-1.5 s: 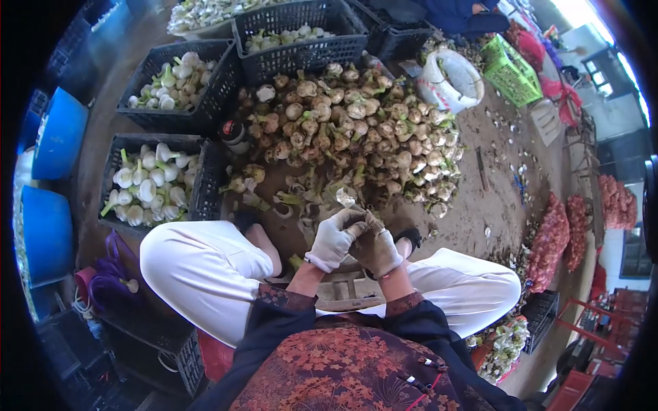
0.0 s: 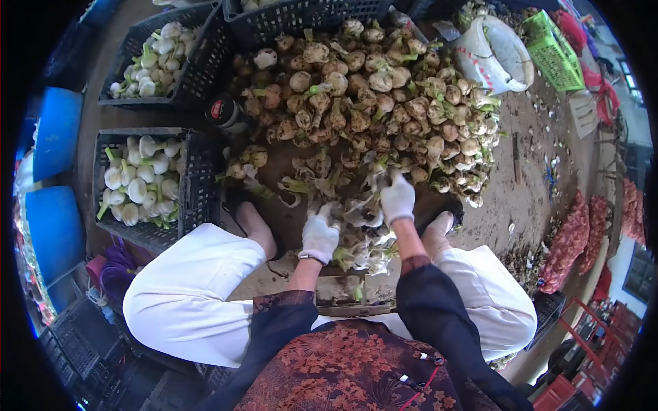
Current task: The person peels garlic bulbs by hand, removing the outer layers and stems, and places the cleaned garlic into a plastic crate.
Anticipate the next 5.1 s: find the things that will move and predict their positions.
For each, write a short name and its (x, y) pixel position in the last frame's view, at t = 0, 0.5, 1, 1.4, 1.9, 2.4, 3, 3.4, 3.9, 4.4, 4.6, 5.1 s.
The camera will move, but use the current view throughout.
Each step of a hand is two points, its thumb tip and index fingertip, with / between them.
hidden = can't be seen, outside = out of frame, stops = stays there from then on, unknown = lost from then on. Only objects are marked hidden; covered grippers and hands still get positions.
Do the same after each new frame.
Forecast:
garlic bulb with green stem: hidden (348, 206) (352, 232) (356, 230) (355, 239) (364, 238) (349, 246) (311, 207) hidden hidden hidden hidden
garlic bulb with green stem: hidden hidden hidden hidden hidden hidden hidden hidden hidden (362, 225) (360, 234) (352, 240)
left hand: (340, 220)/(334, 214) (351, 221)/(339, 181) (357, 250)/(348, 210) (337, 221)/(343, 211) (336, 229)/(339, 211) (350, 237)/(354, 221) (352, 245)/(354, 238) (288, 199)/(291, 202) (301, 170)/(303, 163) (366, 241)/(362, 208) (363, 250)/(362, 218) (333, 217)/(332, 213)
right hand: (387, 186)/(387, 178) (380, 204)/(372, 195) (369, 236)/(360, 234) (364, 243)/(359, 230) (371, 250)/(364, 237) (365, 254)/(365, 238) (377, 243)/(370, 233) (371, 240)/(375, 225) (419, 182)/(419, 168) (374, 219)/(366, 211) (364, 229)/(359, 224) (377, 257)/(368, 245)

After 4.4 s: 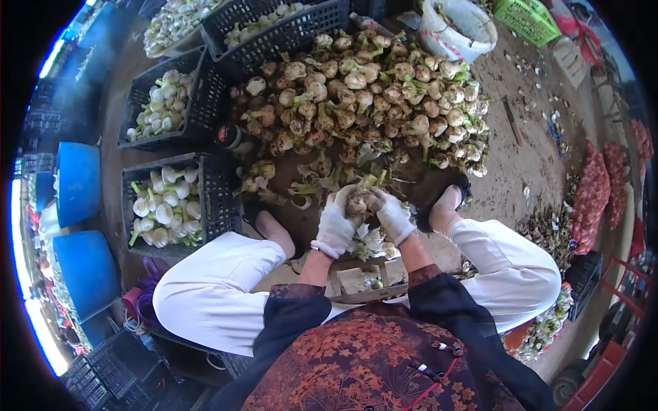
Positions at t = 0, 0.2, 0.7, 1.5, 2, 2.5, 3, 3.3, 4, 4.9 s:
garlic bulb with green stem: (358, 202) (355, 208) (347, 213) (341, 198) (344, 198) (344, 200) (322, 183) hidden hidden hidden
left hand: (364, 215)/(353, 186) (360, 221)/(351, 190) (327, 196)/(327, 194) (325, 203)/(322, 189) (338, 212)/(339, 200) (335, 209)/(333, 198) (301, 190)/(294, 177) (248, 154)/(256, 146) (361, 217)/(354, 188) (344, 207)/(341, 202)
right hand: (368, 195)/(362, 190) (358, 203)/(355, 202) (370, 222)/(361, 214) (357, 208)/(353, 188) (366, 214)/(368, 209) (364, 214)/(364, 208) (400, 187)/(400, 183) (410, 167)/(403, 155) (365, 198)/(360, 198) (366, 223)/(356, 217)

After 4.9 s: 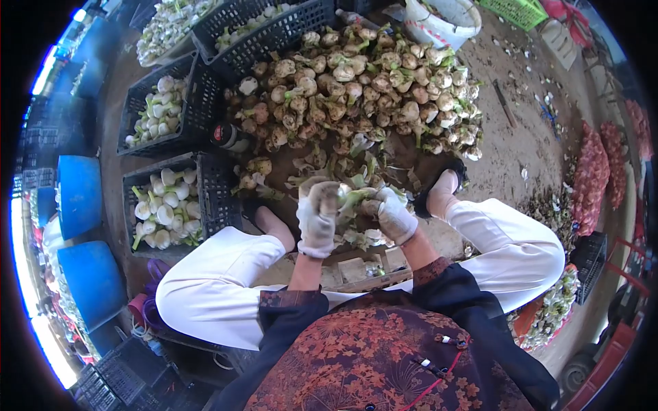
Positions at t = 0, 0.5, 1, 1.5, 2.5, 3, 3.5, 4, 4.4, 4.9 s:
small garlic bulb with green stem: (343, 195) (347, 201) (328, 191) (343, 193) hidden hidden hidden hidden hidden hidden
small garlic bulb with green stem: hidden hidden hidden hidden hidden (355, 159) (341, 185) (344, 184) (341, 194) (357, 201)
left hand: (336, 191)/(334, 186) (339, 200)/(337, 191) (316, 190)/(315, 185) (330, 195)/(331, 190) (294, 140)/(294, 129) (336, 189)/(325, 162) (351, 200)/(338, 172) (337, 191)/(341, 178) (322, 178)/(325, 179) (355, 211)/(355, 189)
right hand: (359, 205)/(349, 201) (361, 216)/(353, 211) (365, 195)/(366, 183) (385, 180)/(387, 177) (382, 127)/(380, 119) (366, 149)/(362, 142) (354, 175)/(348, 176) (362, 186)/(355, 181) (364, 201)/(354, 196) (375, 168)/(372, 162)

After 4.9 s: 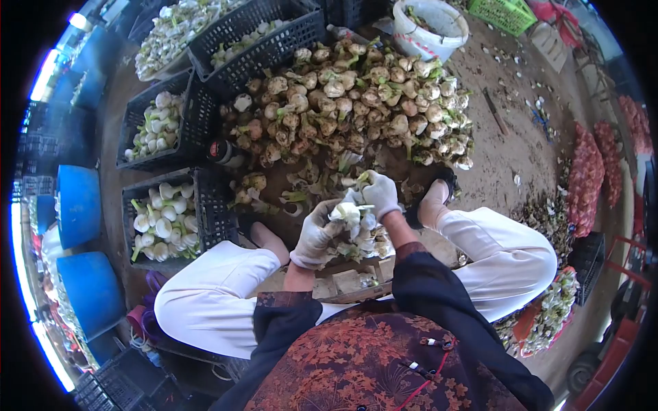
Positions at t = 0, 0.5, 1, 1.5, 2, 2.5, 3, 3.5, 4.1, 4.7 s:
small garlic bulb with green stem: (345, 214) (324, 197) (318, 201) (324, 201) (283, 177) hidden hidden hidden hidden hidden
large garlic bulb with green stem: hidden hidden hidden hidden hidden hidden (340, 185) (324, 199) (338, 201) (306, 191)
left hand: (343, 223)/(344, 202) (317, 200)/(308, 187) (311, 201)/(304, 201) (323, 203)/(316, 200) (253, 178)/(271, 169) (325, 188)/(326, 182) (344, 207)/(329, 172) (323, 207)/(317, 185) (330, 201)/(326, 194) (281, 202)/(282, 189)
right hand: (364, 182)/(362, 176) (338, 204)/(337, 196) (343, 197)/(342, 192) (345, 207)/(344, 201) (372, 201)/(373, 201) (358, 145)/(354, 145) (342, 178)/(348, 172) (351, 195)/(345, 190) (348, 219)/(341, 213) (344, 179)/(341, 174)

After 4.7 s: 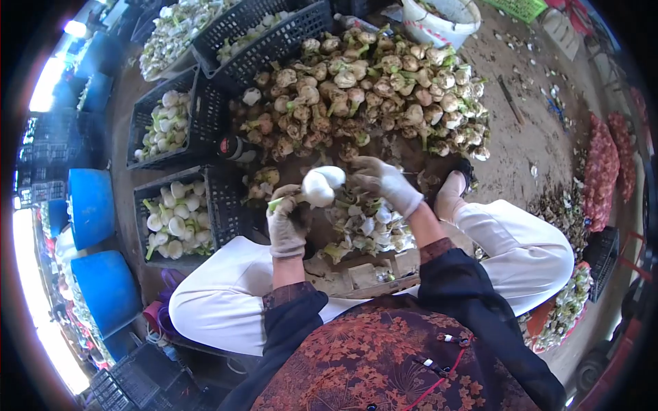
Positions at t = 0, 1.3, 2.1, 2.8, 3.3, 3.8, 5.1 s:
large garlic bulb with green stem: (319, 188) (183, 205) hidden hidden hidden hidden hidden
garlic bulb with green stem: (349, 152) (349, 152) (338, 174) (339, 194) (319, 184) (337, 190) hidden
garlic bulb with green stem: hidden hidden (384, 147) (384, 147) (384, 147) (384, 147) (344, 178)
left hand: (293, 201)/(293, 187) (180, 215)/(187, 196) (348, 189)/(326, 156) (300, 177)/(308, 172) (299, 192)/(297, 189) (324, 190)/(316, 177) (354, 194)/(337, 162)
right hand: (358, 175)/(355, 169) (364, 188)/(363, 177) (359, 163)/(352, 164) (360, 208)/(348, 200) (389, 179)/(398, 181) (359, 174)/(358, 169) (355, 170)/(348, 171)

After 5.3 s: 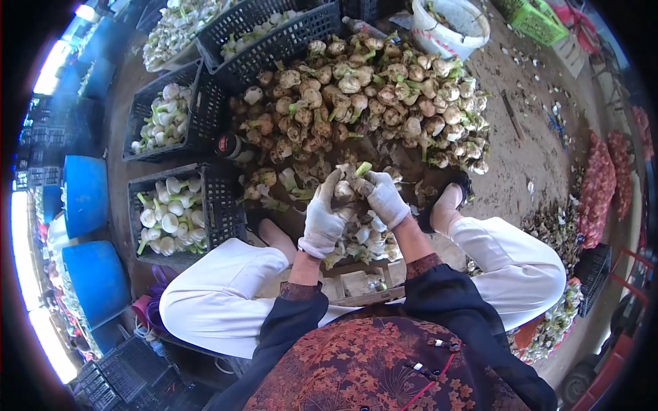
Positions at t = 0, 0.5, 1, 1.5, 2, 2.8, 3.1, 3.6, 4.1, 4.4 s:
garlic bulb with green stem: (345, 189) (337, 204) (329, 195) (308, 186) (324, 187) hidden hidden hidden hidden hidden
purplish garlic bulb: hidden hidden hidden hidden hidden (332, 168) (338, 182) (334, 206) stops
left hand: (351, 203)/(339, 170) (308, 179)/(306, 175) (309, 195)/(310, 189) (290, 187)/(299, 188) (306, 189)/(316, 191) (329, 190)/(312, 158) (353, 195)/(334, 167) (316, 188)/(339, 191) (313, 187)/(319, 186) (349, 213)/(335, 189)
right hand: (353, 181)/(349, 180) (358, 216)/(347, 210) (382, 187)/(385, 183) (367, 179)/(358, 185) (351, 188)/(343, 186) (343, 152)/(341, 151) (347, 173)/(345, 171) (358, 211)/(356, 202) (363, 206)/(355, 203) (363, 186)/(356, 182)

